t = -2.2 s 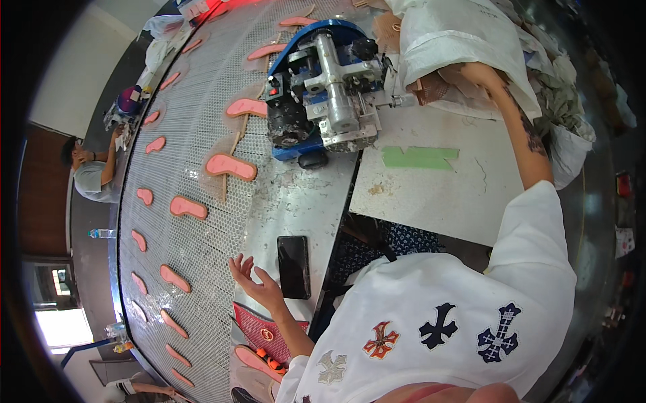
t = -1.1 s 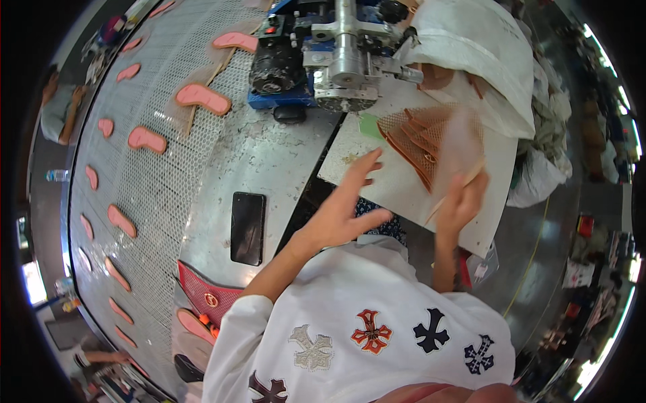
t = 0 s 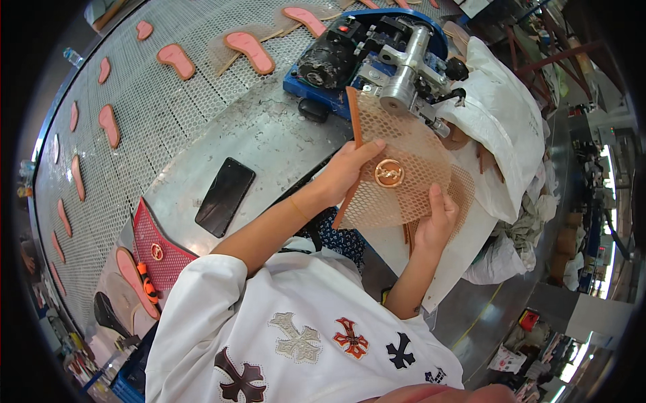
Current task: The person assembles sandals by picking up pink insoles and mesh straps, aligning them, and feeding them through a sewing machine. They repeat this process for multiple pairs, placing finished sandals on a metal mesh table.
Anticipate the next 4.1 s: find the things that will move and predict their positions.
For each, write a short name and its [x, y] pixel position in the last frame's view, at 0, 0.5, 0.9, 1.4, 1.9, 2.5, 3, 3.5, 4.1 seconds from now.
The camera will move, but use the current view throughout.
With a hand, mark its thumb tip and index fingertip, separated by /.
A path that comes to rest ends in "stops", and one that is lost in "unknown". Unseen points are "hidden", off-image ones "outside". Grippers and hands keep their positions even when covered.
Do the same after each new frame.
brown mesh upper with gold emblem: [396, 163] [373, 158] [363, 142] [156, 98] [177, 85] [189, 78] stops
pink insole: [176, 59] [176, 59] [176, 59] [176, 59] [176, 59] [176, 59] [198, 36] [171, 87] [203, 81]
left hand: [379, 139]/[389, 147] [361, 181]/[379, 201] [367, 175]/[392, 199] [166, 122]/[172, 112] [174, 116]/[167, 100] [134, 162]/[134, 150] [138, 161]/[137, 147] [137, 160]/[138, 140] [132, 155]/[138, 137]
right hand: [434, 186]/[423, 184] [419, 149]/[414, 161] [435, 150]/[425, 162] [371, 195]/[364, 200] [313, 211]/[313, 198] [210, 103]/[201, 85] [214, 40]/[214, 24] [184, 105]/[188, 84] [399, 227]/[418, 214]

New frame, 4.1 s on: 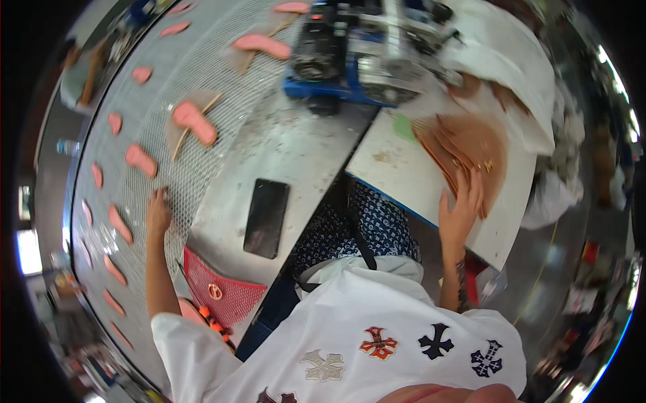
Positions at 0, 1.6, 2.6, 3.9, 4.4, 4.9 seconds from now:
brown mesh upper with gold emblem: hidden [493, 164] [458, 144] [383, 123] [198, 176] [169, 163]
left hand: [162, 204]/[162, 186] [416, 211]/[434, 189] [446, 120]/[460, 128] [396, 153]/[434, 155] [214, 172]/[208, 148] [185, 170]/[165, 157]
right hand: [444, 190]/[458, 171] [490, 157]/[490, 164] [492, 165]/[487, 152] [483, 150]/[471, 154] [434, 179]/[425, 180] [392, 189]/[385, 186]

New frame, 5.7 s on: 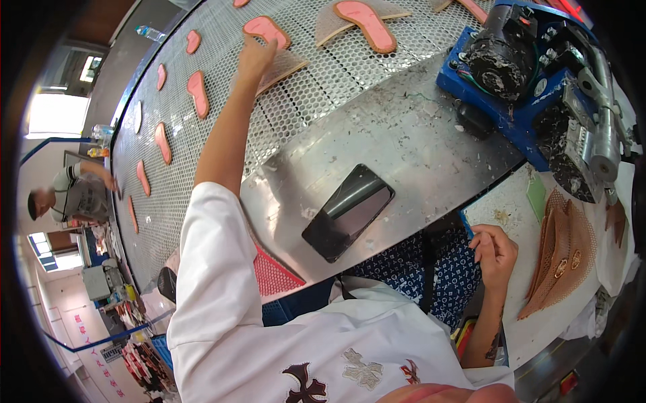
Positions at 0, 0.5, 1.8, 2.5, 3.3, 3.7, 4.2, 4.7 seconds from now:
brown mesh upper with gold emblem: hidden hidden [569, 261] [588, 279] [569, 266] [578, 247] [544, 201] [542, 213]
pink insole: [266, 31] [276, 13] [330, 75] stops
left hand: [275, 41]/[244, 35] [280, 19]/[237, 18] [360, 126]/[332, 65] [524, 280]/[543, 245] [578, 247]/[566, 268] [582, 219]/[576, 239] [543, 203]/[546, 206] [545, 257]/[547, 290]
right hand: [481, 232]/[474, 226] [483, 238]/[478, 228] [560, 259]/[580, 253] [565, 291]/[572, 287] [578, 296]/[580, 280] [598, 274]/[597, 257] [585, 213]/[571, 207] [604, 251]/[591, 251]

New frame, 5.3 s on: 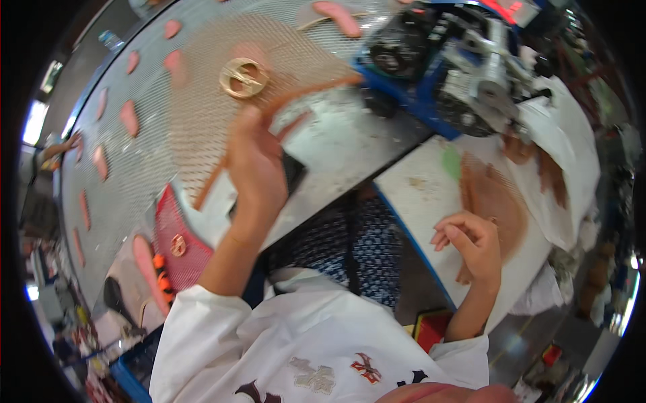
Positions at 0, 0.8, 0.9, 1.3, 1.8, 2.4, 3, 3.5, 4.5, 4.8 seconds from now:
brown mesh upper with gold emblem: [242, 86] [193, 99] [192, 96] [218, 78] stops
brown mesh upper with gold emblem: hidden hidden hidden hidden hidden hidden [500, 217] [502, 214] [509, 201] [510, 192]
pink insole: [177, 66] [177, 66] [177, 66] [177, 66] [193, 36] [199, 99] [235, 75] stops
left hand: [242, 109]/[263, 86] [198, 128]/[186, 108] [198, 127]/[184, 107] [190, 86]/[177, 79] [191, 60]/[178, 63] [204, 109]/[191, 118] [268, 107]/[275, 74] [403, 196]/[421, 183] [517, 167]/[516, 191] [513, 156]/[511, 175]
right hand: [449, 227]/[439, 227] [410, 197]/[403, 199] [410, 197]/[404, 199] [411, 198]/[404, 200] [411, 201]/[406, 202] [408, 192]/[401, 193] [491, 222]/[509, 213] [492, 228]/[505, 214] [533, 235]/[539, 220] [536, 220]/[540, 203]

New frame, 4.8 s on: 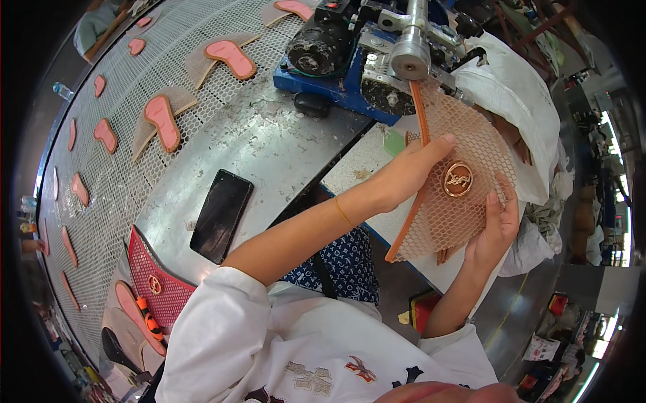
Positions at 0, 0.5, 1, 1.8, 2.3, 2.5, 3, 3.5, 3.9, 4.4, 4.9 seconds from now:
brown mesh upper with gold emblem: [456, 169] [381, 140] [389, 145] [147, 182] [109, 189] [117, 177] [134, 135] stops
pink insole: [105, 135] [105, 135] [105, 135] [105, 135] [105, 135] [105, 135] [105, 135] [106, 94] [106, 149] [141, 143] [141, 143]
left hand: [448, 133]/[454, 151] [362, 130]/[387, 138] [401, 177]/[428, 185] [184, 200]/[184, 175] [126, 195]/[113, 176] [136, 185]/[127, 170] [129, 120]/[110, 123] [122, 104]/[96, 111] [119, 167]/[99, 165] [145, 156]/[120, 132] [294, 184]/[313, 157]
right hand: [491, 192]/[495, 173] [437, 146]/[430, 137] [480, 158]/[471, 157] [379, 201]/[370, 198] [349, 191]/[343, 190] [356, 179]/[349, 180] [361, 193]/[354, 191] [365, 192]/[356, 189] [352, 188]/[347, 185] [449, 192]/[466, 180] [473, 210]/[479, 202]

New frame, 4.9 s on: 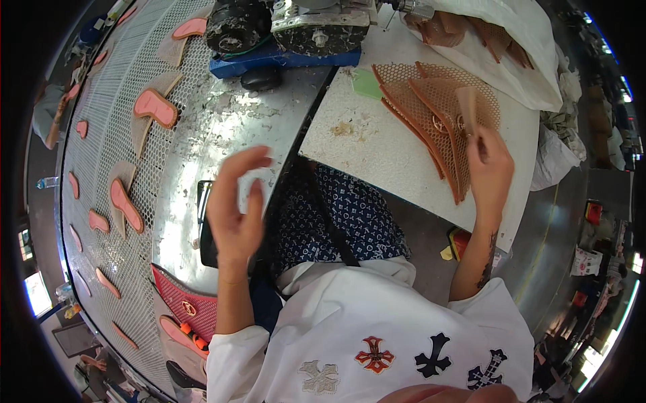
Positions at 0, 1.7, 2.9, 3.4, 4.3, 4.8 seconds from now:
brown mesh upper with gold emblem: [467, 111] [323, 109] [350, 107] [328, 110] [101, 247] [130, 230]
left hand: [255, 185]/[259, 152] [284, 126]/[315, 115] [307, 98]/[343, 105] [340, 159]/[379, 160] [118, 253]/[106, 237] [145, 236]/[125, 227]
right hand: [475, 139]/[480, 128] [404, 92]/[391, 82] [433, 115]/[422, 104] [415, 84]/[414, 90] [299, 165]/[298, 168] [309, 147]/[306, 153]

